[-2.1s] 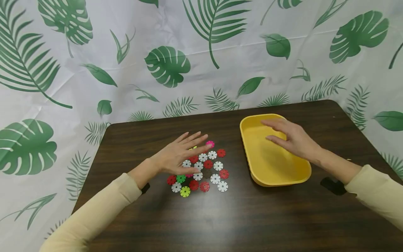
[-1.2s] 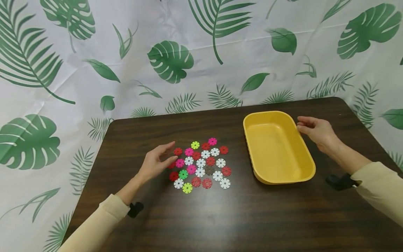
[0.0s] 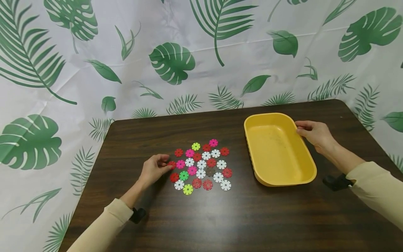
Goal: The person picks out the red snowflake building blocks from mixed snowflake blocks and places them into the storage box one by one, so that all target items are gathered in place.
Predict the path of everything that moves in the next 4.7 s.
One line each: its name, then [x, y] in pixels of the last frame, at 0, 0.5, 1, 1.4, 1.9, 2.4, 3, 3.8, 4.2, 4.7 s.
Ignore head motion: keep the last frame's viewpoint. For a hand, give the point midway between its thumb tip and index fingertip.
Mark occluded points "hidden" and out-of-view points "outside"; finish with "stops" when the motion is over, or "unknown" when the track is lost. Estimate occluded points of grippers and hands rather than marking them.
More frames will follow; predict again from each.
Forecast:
red snowflake block: [172, 165] [172, 165] [171, 165] [171, 164] [171, 164] [172, 164] [172, 164] [191, 145] [229, 133] [270, 124]
left hand: [172, 163] [174, 164] [174, 165] [174, 165] [174, 164] [174, 163] [173, 164] [192, 143] [230, 132] [270, 123]

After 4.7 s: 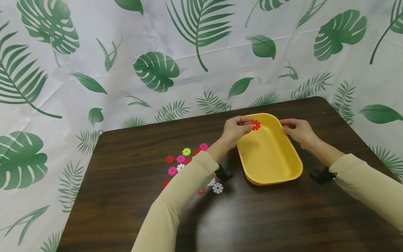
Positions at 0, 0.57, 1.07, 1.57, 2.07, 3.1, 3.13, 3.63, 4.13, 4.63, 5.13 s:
red snowflake block: [255, 125] [266, 124] [266, 123] [264, 127] [263, 130] stops
left hand: [255, 123] [266, 122] [267, 122] [265, 127] [263, 130] stops

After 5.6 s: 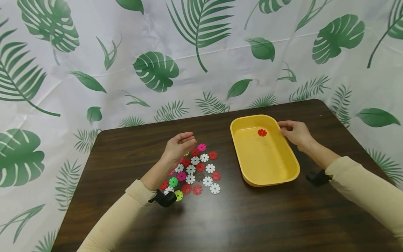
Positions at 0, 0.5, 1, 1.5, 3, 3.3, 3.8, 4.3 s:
left hand: [195, 138] [178, 145] [171, 149] [166, 152] [169, 157] stops

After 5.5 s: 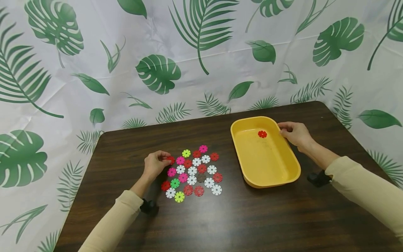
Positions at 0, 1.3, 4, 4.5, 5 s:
red snowflake block: [171, 160] [242, 133] hidden [267, 142] [267, 142]
left hand: [172, 159] [243, 131] unknown

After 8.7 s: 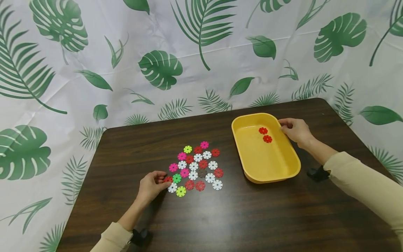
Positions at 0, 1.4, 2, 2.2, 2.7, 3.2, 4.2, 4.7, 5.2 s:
red snowflake block: [167, 181] [168, 178] [171, 174] [175, 166] [214, 149] [250, 142] [274, 142] [273, 144] [271, 147]
left hand: [169, 179] [170, 178] [172, 172] [176, 166] [214, 147] [250, 140] [273, 141] [272, 143] [271, 145]

